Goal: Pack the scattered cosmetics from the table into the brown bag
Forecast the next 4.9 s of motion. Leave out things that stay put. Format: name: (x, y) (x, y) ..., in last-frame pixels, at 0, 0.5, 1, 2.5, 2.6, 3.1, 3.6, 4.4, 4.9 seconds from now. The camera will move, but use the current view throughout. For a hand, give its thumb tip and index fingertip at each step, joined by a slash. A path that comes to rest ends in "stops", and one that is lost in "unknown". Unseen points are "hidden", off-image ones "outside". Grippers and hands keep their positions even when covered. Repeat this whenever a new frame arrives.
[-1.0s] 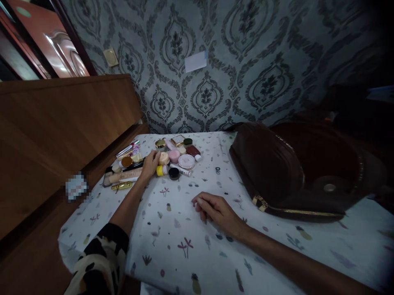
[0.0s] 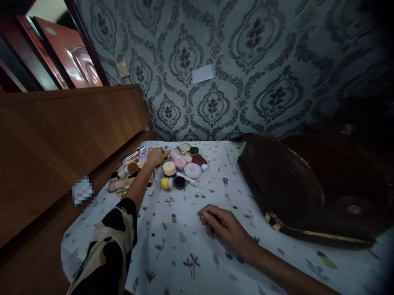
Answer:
peach-lidded jar: (169, 168) (169, 168) (169, 168) (169, 168) (175, 168) (178, 168) stops
gold-lidded jar: (166, 154) (165, 158) (160, 163) hidden (159, 163) (159, 163) (159, 163) (165, 165) (160, 166)
small yellow-capped bottle: (167, 183) (167, 183) (167, 183) (167, 183) (169, 182) (179, 184) stops
small black jar: (179, 182) (179, 182) (179, 182) (179, 182) (179, 182) (187, 178) (191, 179) stops
left hand: (170, 151)/(164, 152) (169, 158)/(165, 155) (163, 151)/(157, 161) (168, 154)/(174, 157) (169, 159)/(173, 161) (173, 168)/(173, 163) (171, 168)/(173, 165) (169, 162)/(163, 160) (189, 163)/(184, 157)
right hand: (201, 211)/(200, 222) (167, 201)/(161, 194) (169, 198)/(163, 190) (178, 203)/(170, 192) (178, 203)/(171, 193) (186, 194)/(182, 189) (185, 194)/(181, 191) (185, 195)/(180, 192) (183, 197)/(178, 192)

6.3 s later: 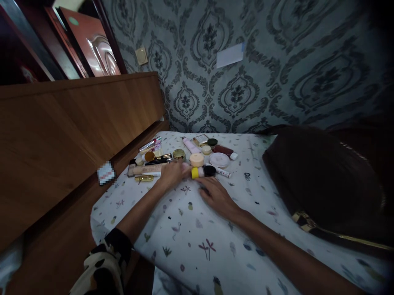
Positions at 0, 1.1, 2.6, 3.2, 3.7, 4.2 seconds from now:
small pink round compact: (186, 170) (184, 182) (203, 204) (239, 210) (249, 212) (256, 219)
left hand: (189, 167)/(183, 165) (154, 158)/(151, 150) (203, 185)/(209, 189) (229, 169)/(240, 181) (235, 177)/(246, 187) (233, 165)/(253, 181)
right hand: (200, 189)/(192, 180) (200, 189)/(193, 181) (208, 189)/(200, 185) (251, 194)/(233, 190) (280, 200)/(250, 193) (271, 207)/(253, 198)

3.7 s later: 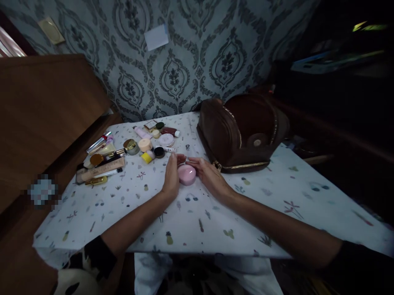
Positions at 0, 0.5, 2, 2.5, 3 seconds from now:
small pink round compact: (187, 174) (191, 176) (215, 155) (235, 139) (257, 122)
left hand: (170, 150)/(182, 156) (170, 141)/(186, 149) (209, 140)/(208, 147) unknown
right hand: (199, 157)/(186, 159) (194, 164)/(187, 162) (203, 163)/(206, 138) unknown

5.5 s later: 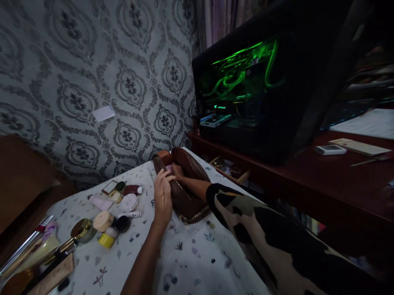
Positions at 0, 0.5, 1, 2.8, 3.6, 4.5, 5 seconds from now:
left hand: (166, 181)/(176, 178) (166, 181)/(176, 177) (165, 181)/(175, 177) (133, 205)/(129, 203) (136, 221)/(140, 217) unknown

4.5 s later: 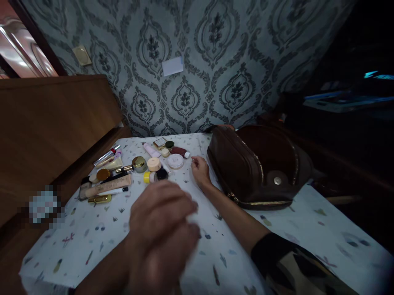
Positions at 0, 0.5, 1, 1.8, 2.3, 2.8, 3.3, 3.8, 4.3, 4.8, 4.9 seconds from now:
pale lilac round powder compact: (175, 161) (175, 161) (175, 161) (181, 164) (183, 167) (186, 170) (189, 171) (193, 178) (195, 185) (196, 197) (197, 198)
right hand: (193, 163)/(190, 159) (193, 164)/(190, 159) (192, 164)/(187, 162) (189, 164)/(184, 158) (190, 161)/(185, 158) (190, 160)/(185, 159) (192, 166)/(189, 165) (195, 171)/(190, 170) (197, 180)/(195, 175) (200, 179)/(195, 175) (201, 179)/(195, 176)

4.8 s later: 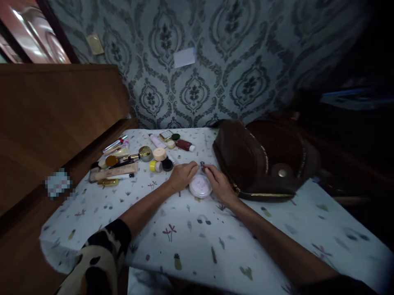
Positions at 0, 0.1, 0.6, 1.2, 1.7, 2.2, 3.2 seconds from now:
pale lilac round powder compact: (200, 186) (201, 187) (198, 187) (203, 175) (200, 179) (201, 170) (259, 125)
left hand: (198, 167)/(199, 171) (199, 168)/(200, 173) (201, 169)/(197, 178) (204, 165)/(206, 166) (204, 162)/(201, 169) (204, 156)/(198, 157) (248, 143)/(256, 145)
right hand: (206, 169)/(201, 166) (206, 169)/(200, 166) (189, 194)/(194, 174) (201, 170)/(203, 168) (196, 181)/(203, 177) (209, 174)/(211, 167) (260, 125)/(264, 122)

